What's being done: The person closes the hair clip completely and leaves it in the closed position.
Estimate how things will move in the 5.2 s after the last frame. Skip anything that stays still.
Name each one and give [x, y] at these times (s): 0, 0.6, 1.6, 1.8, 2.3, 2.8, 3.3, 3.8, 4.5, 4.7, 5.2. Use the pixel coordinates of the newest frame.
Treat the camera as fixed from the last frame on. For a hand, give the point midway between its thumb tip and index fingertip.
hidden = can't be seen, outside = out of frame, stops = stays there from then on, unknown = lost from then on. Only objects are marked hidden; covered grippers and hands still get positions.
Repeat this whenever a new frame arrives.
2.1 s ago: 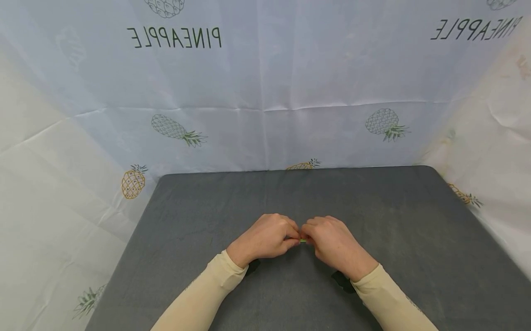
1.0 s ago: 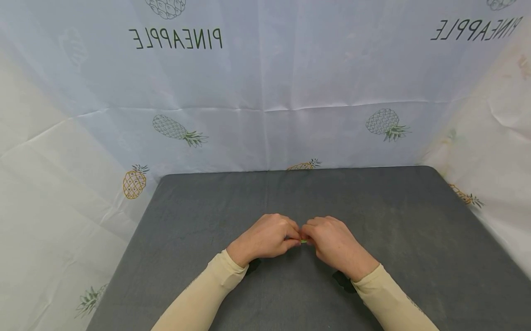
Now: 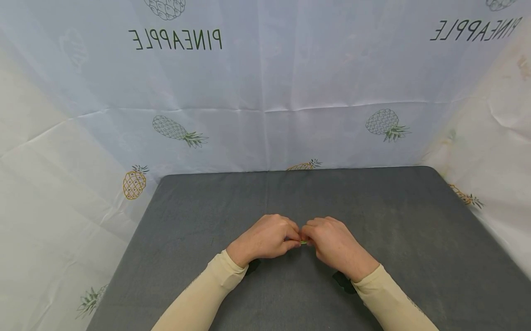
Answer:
light green snap hair clip: [304, 243] [304, 243] [302, 240] [301, 241] [302, 243] [301, 241] [330, 239] stops
left hand: [301, 248] [302, 248] [300, 244] [300, 244] [299, 245] [297, 242] [322, 240] [322, 242] [326, 242] stops
right hand: [309, 244] [310, 244] [305, 244] [305, 244] [306, 247] [325, 245] [336, 243] stops

